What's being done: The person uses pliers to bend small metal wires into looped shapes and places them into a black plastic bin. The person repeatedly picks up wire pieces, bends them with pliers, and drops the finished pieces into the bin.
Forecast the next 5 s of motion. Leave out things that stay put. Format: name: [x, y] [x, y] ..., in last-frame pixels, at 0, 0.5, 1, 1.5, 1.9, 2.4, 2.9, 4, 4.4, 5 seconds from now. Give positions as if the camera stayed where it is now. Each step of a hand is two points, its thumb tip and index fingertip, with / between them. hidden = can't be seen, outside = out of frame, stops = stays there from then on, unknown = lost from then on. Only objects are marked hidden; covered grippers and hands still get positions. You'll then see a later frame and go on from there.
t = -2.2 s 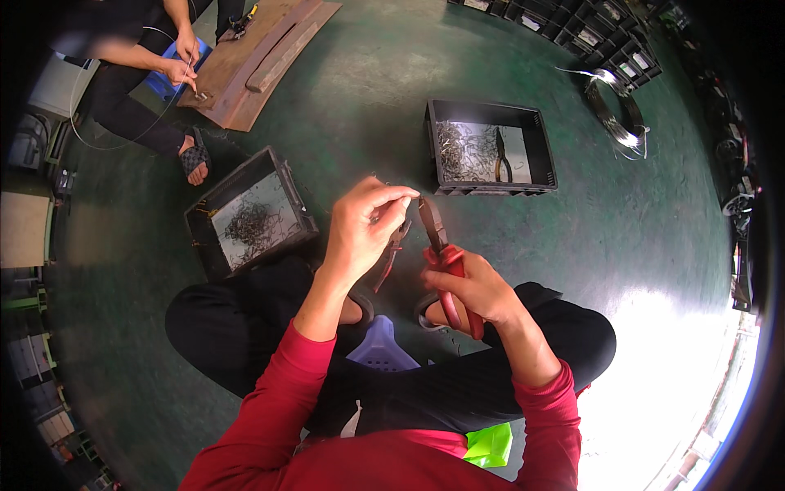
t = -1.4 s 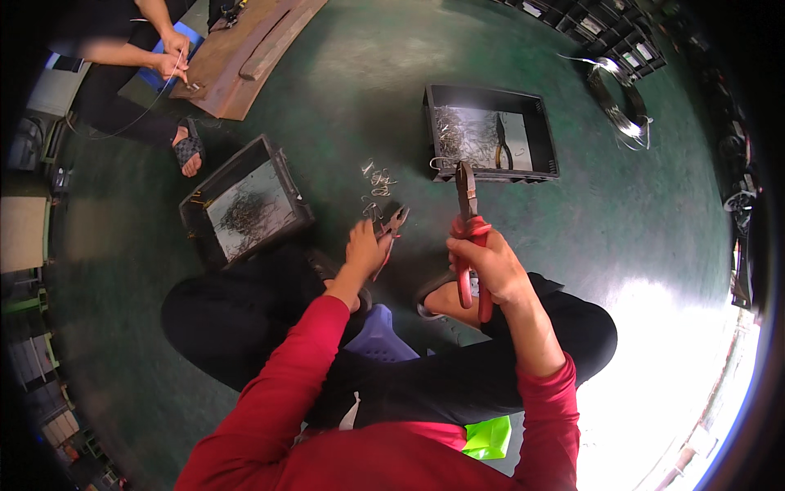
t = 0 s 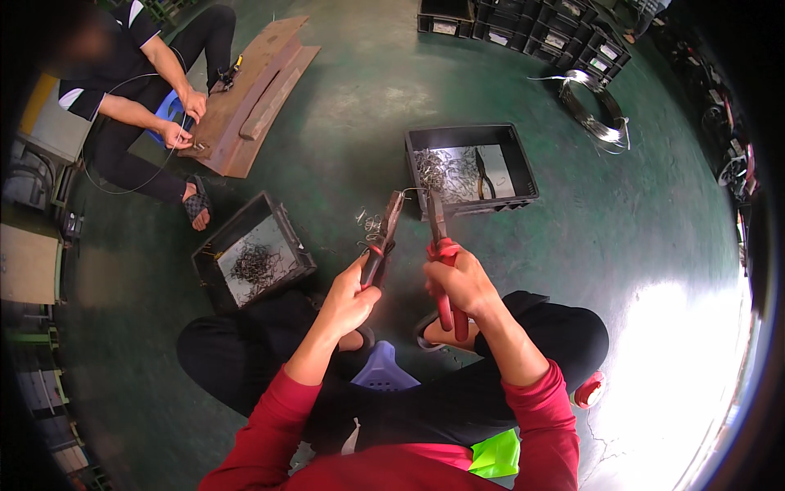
small bent metal wire: [413, 189] [412, 188] [412, 189] [415, 186] [413, 188] [411, 191] [431, 187] [412, 193] [405, 196] [392, 216]
left hand: [375, 289]/[385, 255] [384, 281]/[383, 268] [382, 285]/[381, 272] [386, 279]/[379, 237] [384, 281]/[382, 260] [384, 288]/[389, 273] [397, 285]/[388, 255] [389, 282]/[382, 259] [388, 279]/[381, 256] [371, 225]/[371, 213]
right hand: [430, 266]/[434, 268] [426, 261]/[434, 259] [434, 255]/[446, 244] [427, 259]/[434, 263] [433, 257]/[448, 250] [442, 254]/[455, 240] [435, 253]/[440, 254] [431, 255]/[421, 265] [423, 268]/[427, 270] [452, 262]/[452, 237]

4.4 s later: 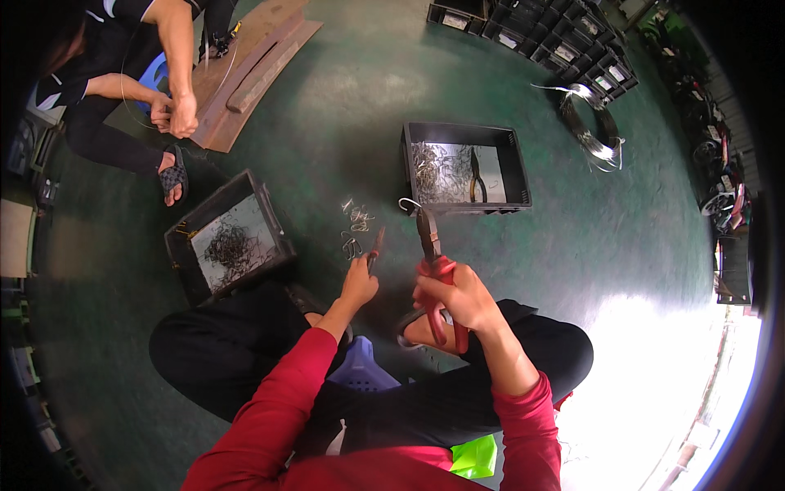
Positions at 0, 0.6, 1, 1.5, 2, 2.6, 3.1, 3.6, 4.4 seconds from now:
red-handled cutting pliers: [435, 265] [443, 263] [441, 264] [428, 268] [421, 270] [438, 260] [447, 254] stops
pliers with red and black handles: [373, 257] [375, 264] [375, 264] [375, 264] [375, 264] [375, 264] [369, 272] [390, 248] [404, 246]
small bent metal wire: [408, 201] [391, 219] [392, 228] [385, 208] [396, 208] [419, 203] [438, 201] stops
left hand: [371, 277]/[364, 252] [363, 223]/[363, 211] [383, 232]/[393, 220] [378, 216]/[380, 210] [386, 221]/[384, 214] [358, 210]/[368, 203] [362, 298]/[360, 265] [392, 268]/[394, 259] [406, 276]/[403, 268]
right hand: [422, 280]/[423, 281] [449, 273]/[452, 249] [454, 277]/[451, 251] [420, 291]/[418, 266] [407, 294]/[404, 271] [420, 273]/[419, 267] [433, 262]/[427, 261] [433, 258]/[431, 263] [432, 259]/[433, 268]

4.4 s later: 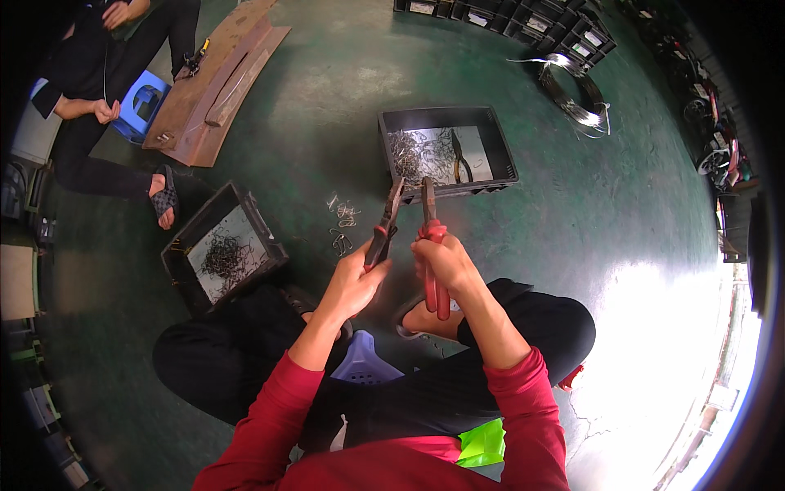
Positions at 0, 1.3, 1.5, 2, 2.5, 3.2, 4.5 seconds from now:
red-handled cutting pliers: [432, 233] [440, 232] [440, 231] [446, 230] [439, 238] [425, 257] [445, 241]
pliers with red and black handles: [383, 233] [386, 241] [387, 241] [390, 240] [382, 261] [390, 260] [390, 260]
small bent metal wire: [413, 180] [411, 184] [411, 185] [420, 180] [401, 194] [371, 216] hidden
left hand: [391, 264]/[387, 257] [391, 275]/[387, 259] [392, 276]/[389, 257] [396, 278]/[391, 245] [388, 273]/[373, 254] [354, 218]/[357, 217] [328, 198]/[323, 197]
right hand: [415, 243]/[418, 253] [422, 232]/[449, 231] [426, 232]/[450, 228] [425, 230]/[445, 232] [431, 227]/[417, 250] [405, 265]/[413, 251] [426, 247]/[431, 239]

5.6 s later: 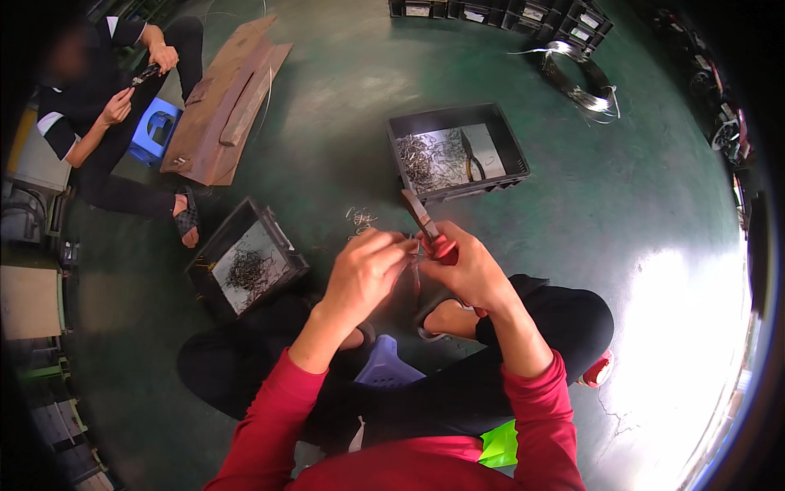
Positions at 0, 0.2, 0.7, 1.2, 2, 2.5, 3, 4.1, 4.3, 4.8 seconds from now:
red-handled cutting pliers: [440, 245] [443, 239] [430, 252] [390, 281] [394, 279] [412, 269] [419, 263] [415, 271] stops
small bent metal wire: [412, 247] [410, 248] [348, 213] [337, 221] [347, 220] [359, 217] [369, 223] stops
left hand: [402, 260]/[413, 244] [395, 253]/[401, 244] [356, 221]/[360, 219] [338, 216]/[340, 210] [350, 221]/[353, 216] [339, 220]/[345, 230] [355, 225]/[347, 243] stops
right hand: [423, 265]/[429, 235] [422, 254]/[429, 236] [413, 267]/[410, 258] [378, 297]/[370, 292] [379, 295]/[376, 297] [396, 283]/[407, 294] [404, 279]/[418, 263] [397, 285]/[404, 285] stops

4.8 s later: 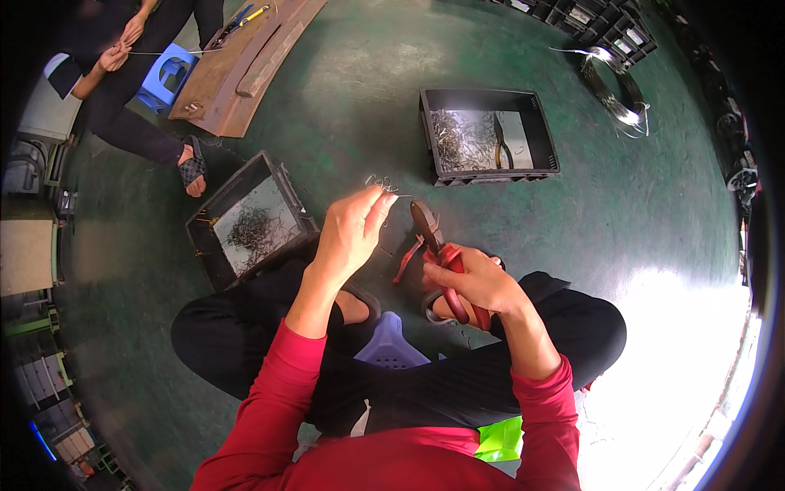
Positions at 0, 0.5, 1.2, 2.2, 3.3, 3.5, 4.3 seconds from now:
red-handled cutting pliers: [443, 255] [450, 249] [455, 242] [436, 264] [451, 250] stops
left hand: [390, 196]/[375, 210] [392, 195]/[380, 214] [392, 194]/[384, 225] [370, 183]/[386, 199] [399, 203]/[403, 193] [390, 194]/[401, 196] [404, 209]/[388, 229]
right hand: [426, 269]/[430, 270] [433, 258]/[448, 253] [461, 249]/[468, 231] [420, 273]/[424, 282] [447, 286]/[432, 255] [434, 259]/[447, 258] [432, 260]/[442, 260]

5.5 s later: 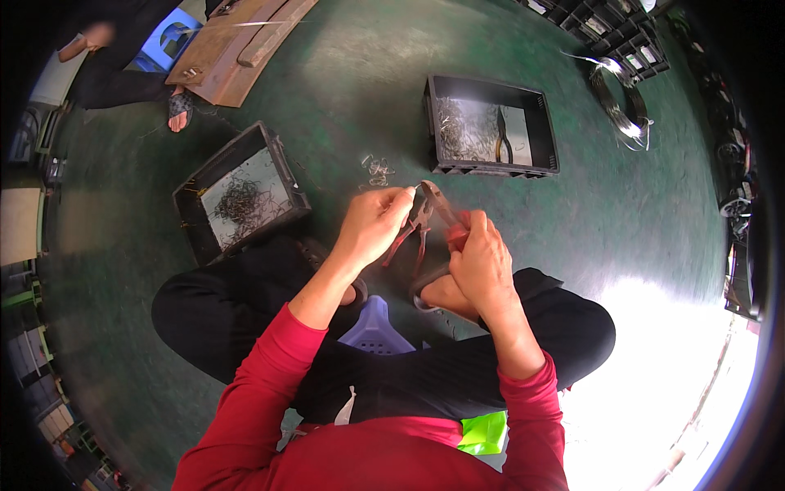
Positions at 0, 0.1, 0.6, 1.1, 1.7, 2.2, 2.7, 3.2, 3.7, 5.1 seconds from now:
red-handled cutting pliers: [456, 233] [458, 236] [449, 241] [446, 244] [455, 239] [455, 237] [425, 249] [446, 238] [447, 234] [444, 247]
small bent metal wire: [417, 185] [416, 188] [407, 182] [412, 191] [415, 188] [419, 187] [380, 163] [412, 172] [405, 176] [415, 191]
left hand: [410, 191]/[401, 219] [408, 191]/[399, 216] [400, 188]/[409, 183] [403, 195]/[415, 195] [407, 199]/[418, 195] [412, 199]/[422, 198] [389, 166]/[402, 161] [381, 164]/[396, 148] [391, 179]/[394, 177] [392, 197]/[411, 192]
right hand: [456, 242]/[469, 223] [448, 241]/[464, 227] [431, 251]/[443, 243] [431, 253]/[441, 252] [434, 243]/[451, 237] [434, 243]/[448, 229] [408, 259]/[404, 267] [425, 253]/[433, 244] [432, 243]/[445, 230] [426, 262]/[435, 248]

